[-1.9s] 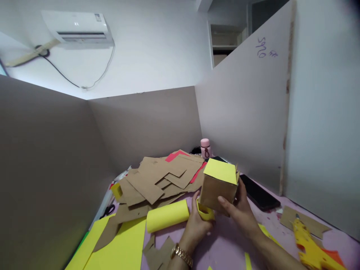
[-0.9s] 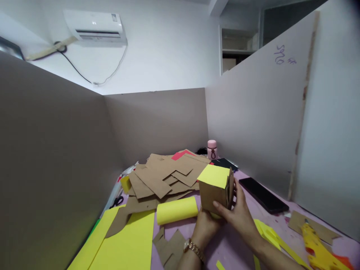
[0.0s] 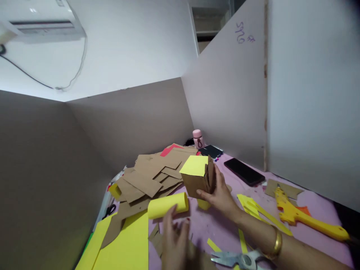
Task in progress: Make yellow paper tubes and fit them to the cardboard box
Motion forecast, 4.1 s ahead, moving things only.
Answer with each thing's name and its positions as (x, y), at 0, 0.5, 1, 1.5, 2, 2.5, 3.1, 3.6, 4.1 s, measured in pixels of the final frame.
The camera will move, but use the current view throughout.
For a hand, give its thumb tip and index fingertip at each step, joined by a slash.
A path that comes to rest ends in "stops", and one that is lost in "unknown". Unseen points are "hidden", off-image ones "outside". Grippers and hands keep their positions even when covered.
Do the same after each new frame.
yellow paper tube: (168, 205) (170, 205) (170, 190) (177, 188) (178, 187) (178, 189) (176, 187) stops
left hand: (184, 218)/(174, 206) (154, 208)/(154, 214) (155, 188)/(155, 193) (164, 184)/(164, 187) (163, 184)/(164, 187) (162, 186)/(164, 188) (163, 184)/(163, 185) stops

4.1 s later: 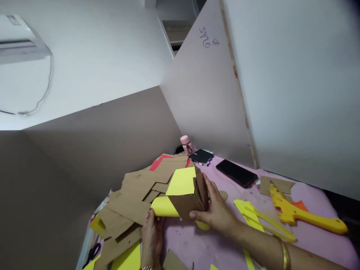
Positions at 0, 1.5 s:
right hand: (190, 213)/(204, 174) (221, 177)/(220, 168)

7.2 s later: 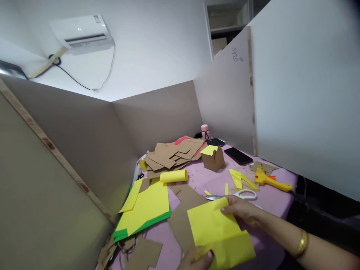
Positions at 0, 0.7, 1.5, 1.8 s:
yellow paper sheet rolled into a tube: (219, 234) (224, 243) (222, 234) (217, 229)
left hand: (213, 251)/(223, 247) (213, 254)/(219, 266) (195, 236)/(197, 221) (200, 233)/(206, 235)
right hand: (221, 214)/(218, 212) outside/(229, 253) (245, 266)/(228, 240) (231, 229)/(227, 223)

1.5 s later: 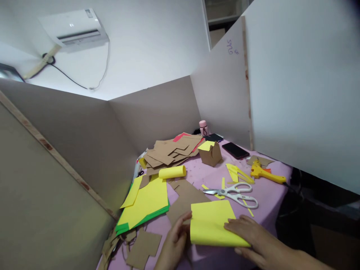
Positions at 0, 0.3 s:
left hand: (191, 228)/(193, 213) (196, 224)/(201, 226)
right hand: (237, 252)/(222, 230) (225, 220)/(221, 214)

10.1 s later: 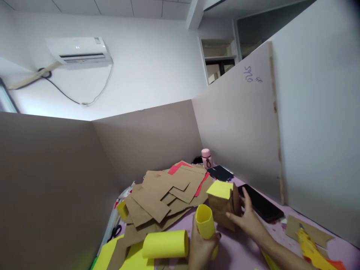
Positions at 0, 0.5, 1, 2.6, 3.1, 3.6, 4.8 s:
cardboard box with yellow top: (223, 204) (201, 197) (201, 198) (200, 198) (200, 199) (199, 198) (197, 194)
yellow paper tube: (165, 245) (165, 245) (165, 245) hidden (173, 219) (174, 218) (168, 218)
yellow paper sheet rolled into a tube: (206, 229) (209, 233) (208, 235) (210, 244) stops
left hand: (216, 233)/(205, 215) (218, 237)/(209, 220) (218, 235)/(211, 219) unknown
right hand: (227, 208)/(242, 186) (208, 216)/(218, 176) (209, 219)/(218, 176) (209, 217)/(218, 177) (209, 217)/(218, 177) (209, 217)/(217, 177) (207, 221)/(215, 175)

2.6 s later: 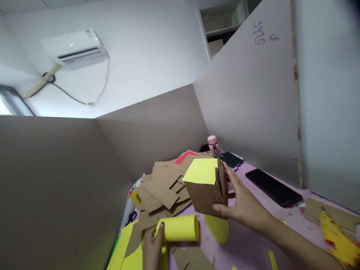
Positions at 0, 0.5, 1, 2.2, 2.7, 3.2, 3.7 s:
yellow paper tube: hidden (181, 205) (182, 204) (177, 204) (181, 205) (184, 206) (188, 207)

